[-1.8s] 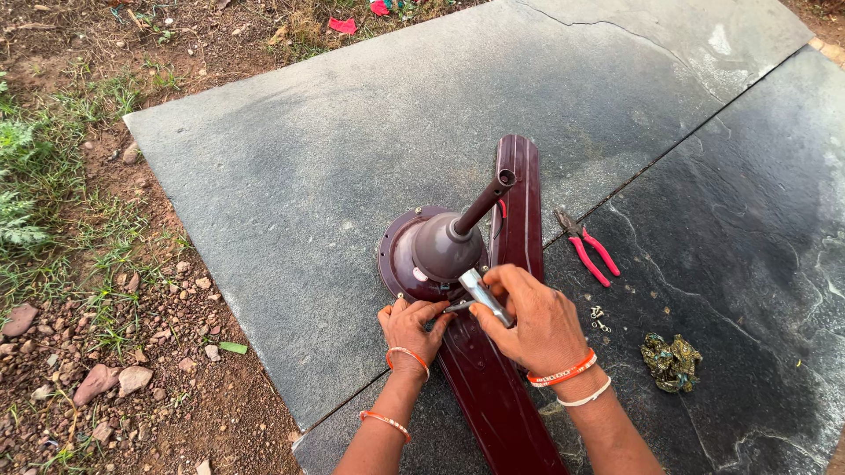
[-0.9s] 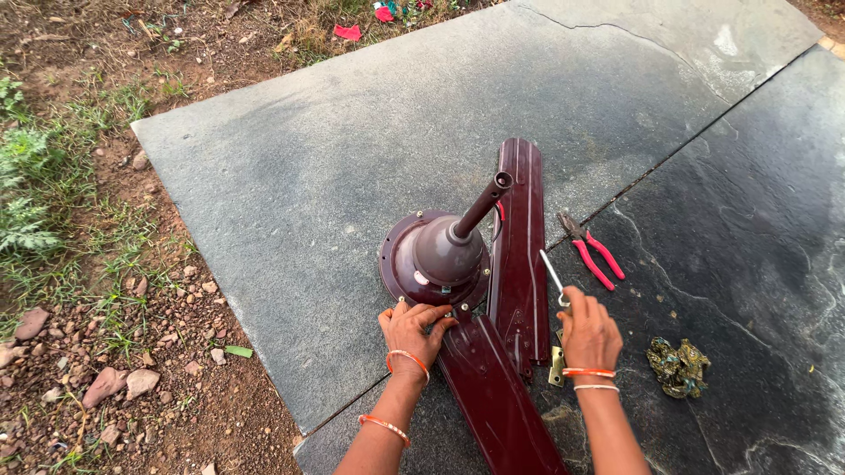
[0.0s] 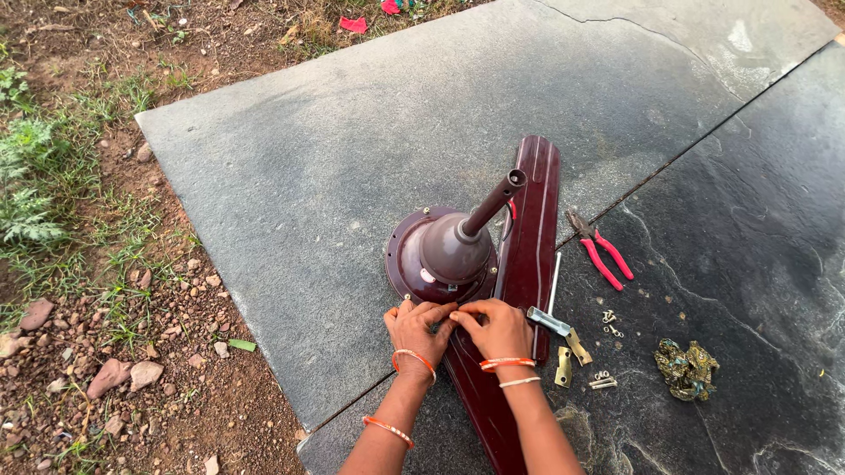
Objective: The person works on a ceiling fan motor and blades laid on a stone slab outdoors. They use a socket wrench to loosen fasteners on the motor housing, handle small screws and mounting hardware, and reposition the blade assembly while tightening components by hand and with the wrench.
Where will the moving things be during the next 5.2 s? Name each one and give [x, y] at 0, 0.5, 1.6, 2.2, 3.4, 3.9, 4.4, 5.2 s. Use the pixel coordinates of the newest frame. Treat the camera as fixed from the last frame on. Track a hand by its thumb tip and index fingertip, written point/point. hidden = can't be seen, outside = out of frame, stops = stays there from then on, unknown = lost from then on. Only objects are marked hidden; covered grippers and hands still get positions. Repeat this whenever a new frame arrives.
small metal screw: hidden hidden [467, 319] [466, 319] [467, 319] [472, 317] [501, 341] hidden
left hand: [458, 319]/[453, 305] [440, 316]/[435, 307] [468, 322]/[466, 322] [466, 322]/[464, 321] [465, 327]/[461, 326] [464, 325]/[460, 324] [434, 299]/[446, 315] [432, 300]/[439, 302]
right hand: [453, 313]/[462, 311] [459, 312]/[465, 305] [470, 322]/[473, 313] [465, 322]/[476, 314] [472, 322]/[471, 310] [478, 318]/[476, 306] [503, 332]/[506, 332] [493, 327]/[493, 330]

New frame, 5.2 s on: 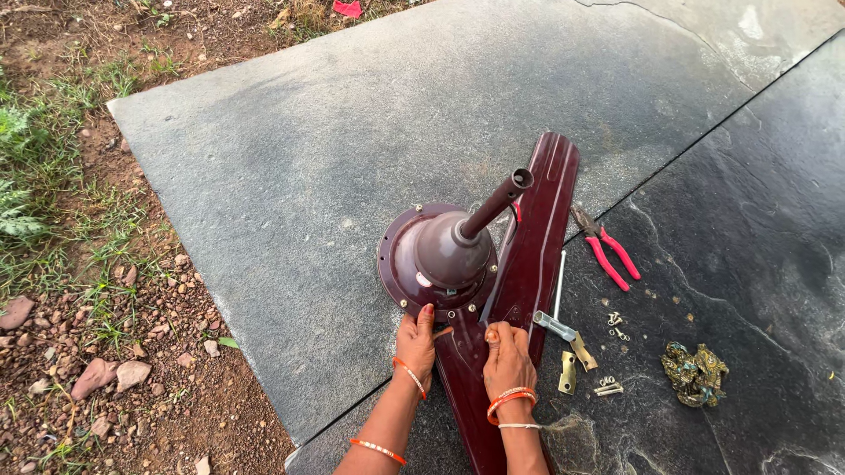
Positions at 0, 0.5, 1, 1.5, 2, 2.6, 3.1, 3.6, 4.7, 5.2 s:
right hand: [492, 326]/[492, 329] [490, 326]/[489, 329] [488, 326]/[488, 329] [498, 332]/[499, 333] [468, 323]/[470, 311] [465, 321]/[464, 313] [463, 318]/[459, 313] [455, 323]/[460, 311] [464, 321]/[457, 307] [467, 323]/[462, 311]

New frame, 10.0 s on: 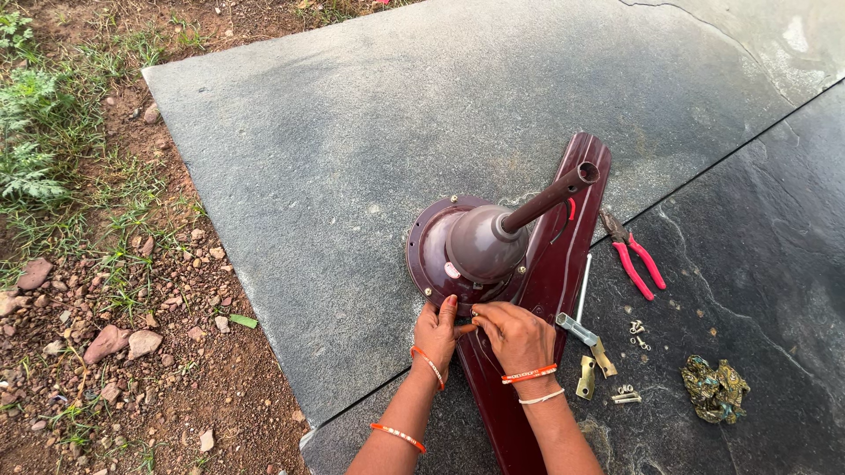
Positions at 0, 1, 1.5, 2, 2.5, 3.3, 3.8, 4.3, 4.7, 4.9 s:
left hand: [453, 292]/[456, 292] [452, 294]/[456, 292] [469, 307]/[460, 293] stops

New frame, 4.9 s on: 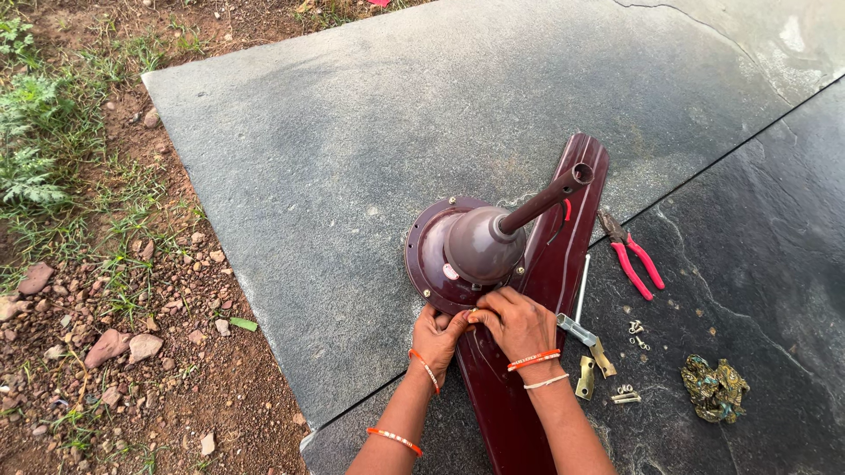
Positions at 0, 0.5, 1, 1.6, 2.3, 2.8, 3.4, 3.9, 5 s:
silver T-handle socket wrench: [578, 319] [578, 319] [578, 319] [571, 319] [595, 312] [591, 336] [541, 318] [538, 315] [530, 305]
right hand: [471, 315]/[483, 305] [473, 314]/[481, 306] [472, 315]/[481, 305] [557, 318]/[563, 288] [582, 320]/[595, 301] [601, 341]/[609, 300] [552, 322]/[554, 282] [548, 322]/[549, 278] [564, 349]/[516, 277]

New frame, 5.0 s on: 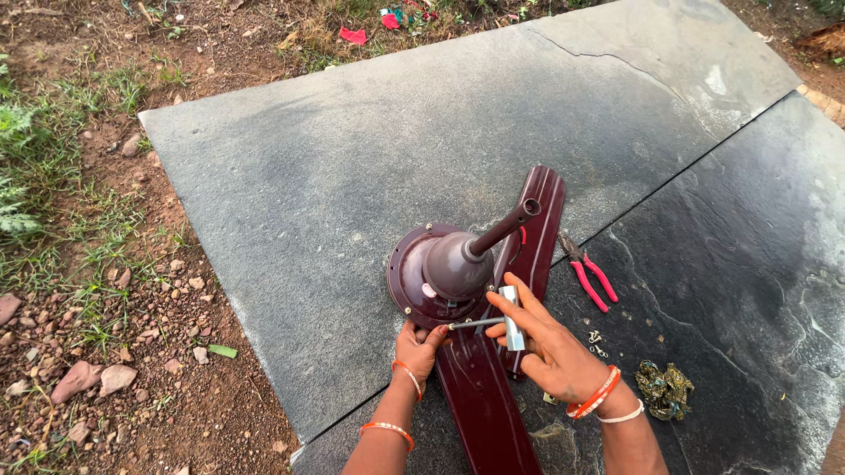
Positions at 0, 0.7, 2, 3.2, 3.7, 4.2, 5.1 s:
silver T-handle socket wrench: [502, 319] [488, 325] [482, 311] stops
right hand: [533, 360]/[488, 295] [479, 360]/[493, 309] [498, 313]/[482, 284] [517, 332]/[477, 293] [483, 333]/[495, 309] [473, 320]/[471, 308] [477, 325]/[471, 291]

